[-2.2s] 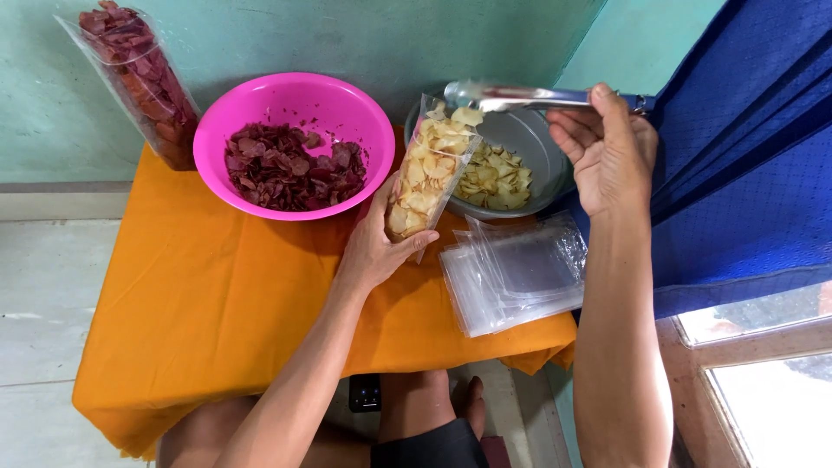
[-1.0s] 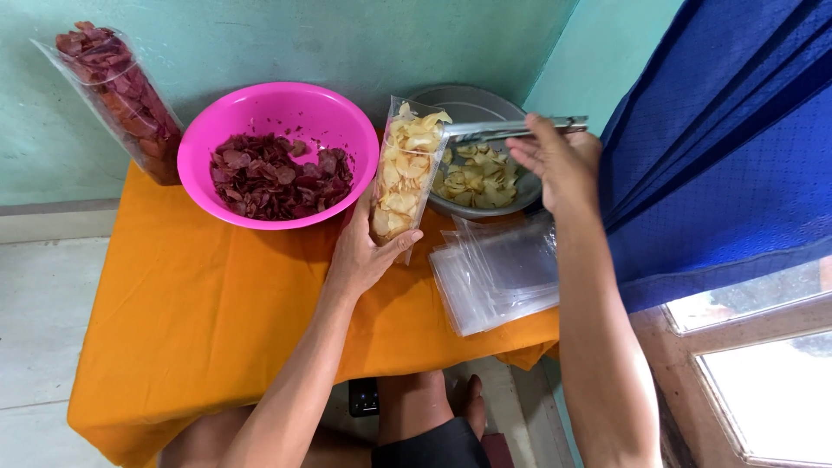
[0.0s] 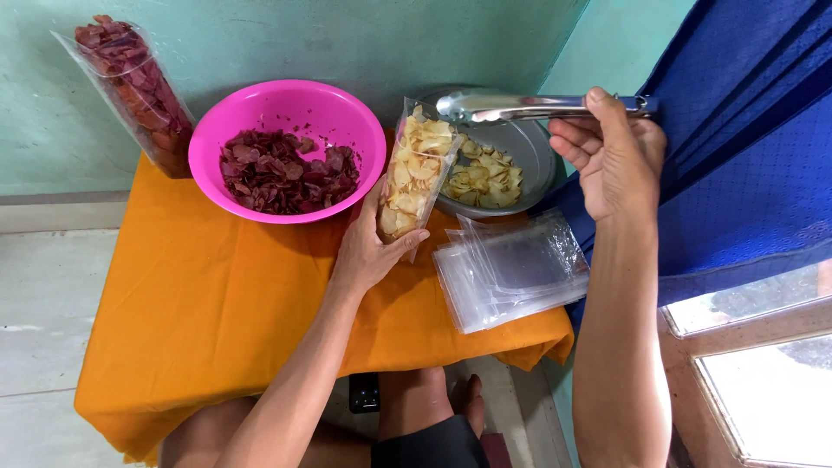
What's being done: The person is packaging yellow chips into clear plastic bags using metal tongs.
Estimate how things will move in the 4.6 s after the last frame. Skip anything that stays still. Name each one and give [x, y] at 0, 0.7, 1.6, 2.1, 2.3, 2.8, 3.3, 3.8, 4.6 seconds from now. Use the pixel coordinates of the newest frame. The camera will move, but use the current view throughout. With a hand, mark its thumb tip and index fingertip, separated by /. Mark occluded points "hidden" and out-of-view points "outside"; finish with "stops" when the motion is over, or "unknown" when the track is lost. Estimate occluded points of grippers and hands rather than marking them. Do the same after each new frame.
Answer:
metal tongs: [546, 105] [494, 136] [538, 90] [528, 90] [539, 83] [492, 126] [489, 144] [515, 122] [510, 137]
right hand: [591, 90]/[583, 106] [501, 126]/[508, 132] [586, 77]/[578, 89] [573, 71]/[565, 84] [577, 76]/[580, 85] [502, 116]/[510, 127] [492, 133]/[500, 139] [545, 107]/[547, 122] [523, 124]/[534, 132]

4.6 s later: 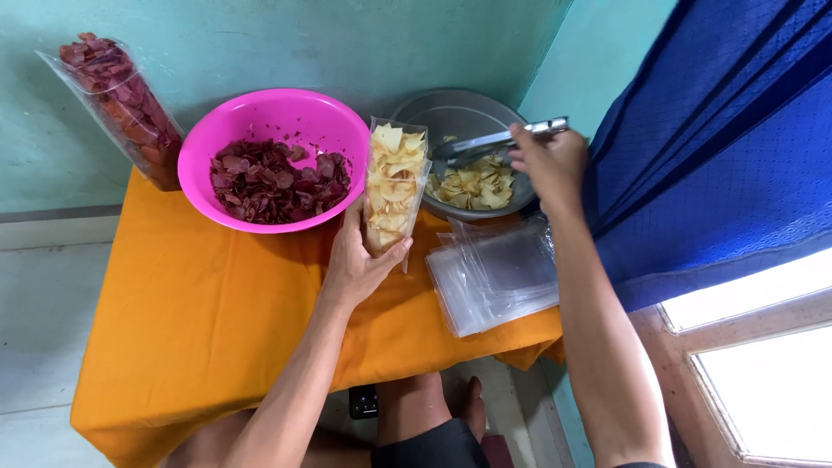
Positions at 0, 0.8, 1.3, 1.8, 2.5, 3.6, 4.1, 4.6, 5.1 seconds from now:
clear plastic bag of yellow chips: [393, 190] [392, 190] [404, 187] [391, 192] [361, 196] [401, 192] [400, 191] [377, 220] [366, 231]
metal tongs: [499, 139] [482, 142] [515, 97] [506, 126] [475, 145] [518, 109] [519, 108] [458, 166] [458, 180]
left hand: [417, 241]/[378, 191] [422, 240]/[382, 191] [424, 246]/[381, 190] [418, 248]/[374, 195] [398, 251]/[354, 204] [408, 247]/[367, 192] [404, 245]/[359, 188] [406, 268]/[346, 212] [400, 249]/[337, 150]
right hand: [511, 125]/[522, 133] [492, 128]/[498, 141] [559, 80]/[550, 98] [530, 109]/[538, 121] [477, 138]/[487, 140] [553, 89]/[549, 106] [558, 90]/[553, 106] [467, 175]/[486, 160] [423, 238]/[432, 206]

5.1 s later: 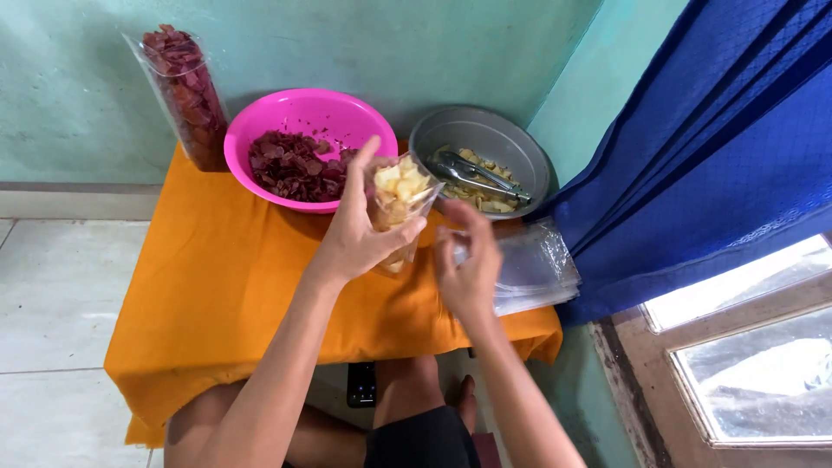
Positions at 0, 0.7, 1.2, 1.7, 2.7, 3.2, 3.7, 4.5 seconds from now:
metal tongs: [478, 178] [478, 178] [478, 178] [478, 178] [478, 178] [478, 178] [478, 178] [479, 147]
left hand: [429, 228]/[381, 142] [433, 213]/[388, 143] [423, 220]/[393, 136] [441, 222]/[397, 147] [420, 221]/[393, 157] [423, 221]/[392, 150] [427, 244]/[395, 187] [419, 254]/[393, 205]
right hand: [443, 227]/[453, 200] [419, 258]/[435, 226] [418, 261]/[431, 227] [424, 267]/[431, 229] [419, 270]/[421, 230] [420, 271]/[422, 230] [437, 269]/[436, 229] [482, 145]/[507, 123]

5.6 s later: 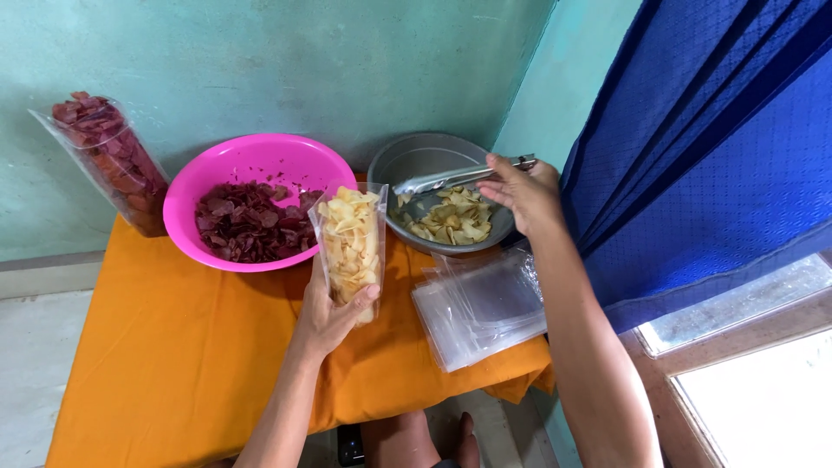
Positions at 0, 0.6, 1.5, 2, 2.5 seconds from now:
metal tongs: [464, 174] [443, 148] [453, 183] [474, 159] [469, 151]
right hand: [491, 152]/[501, 162] [485, 114]/[493, 122] [461, 166]/[478, 175] [509, 139]/[517, 160] [509, 126]/[518, 142]

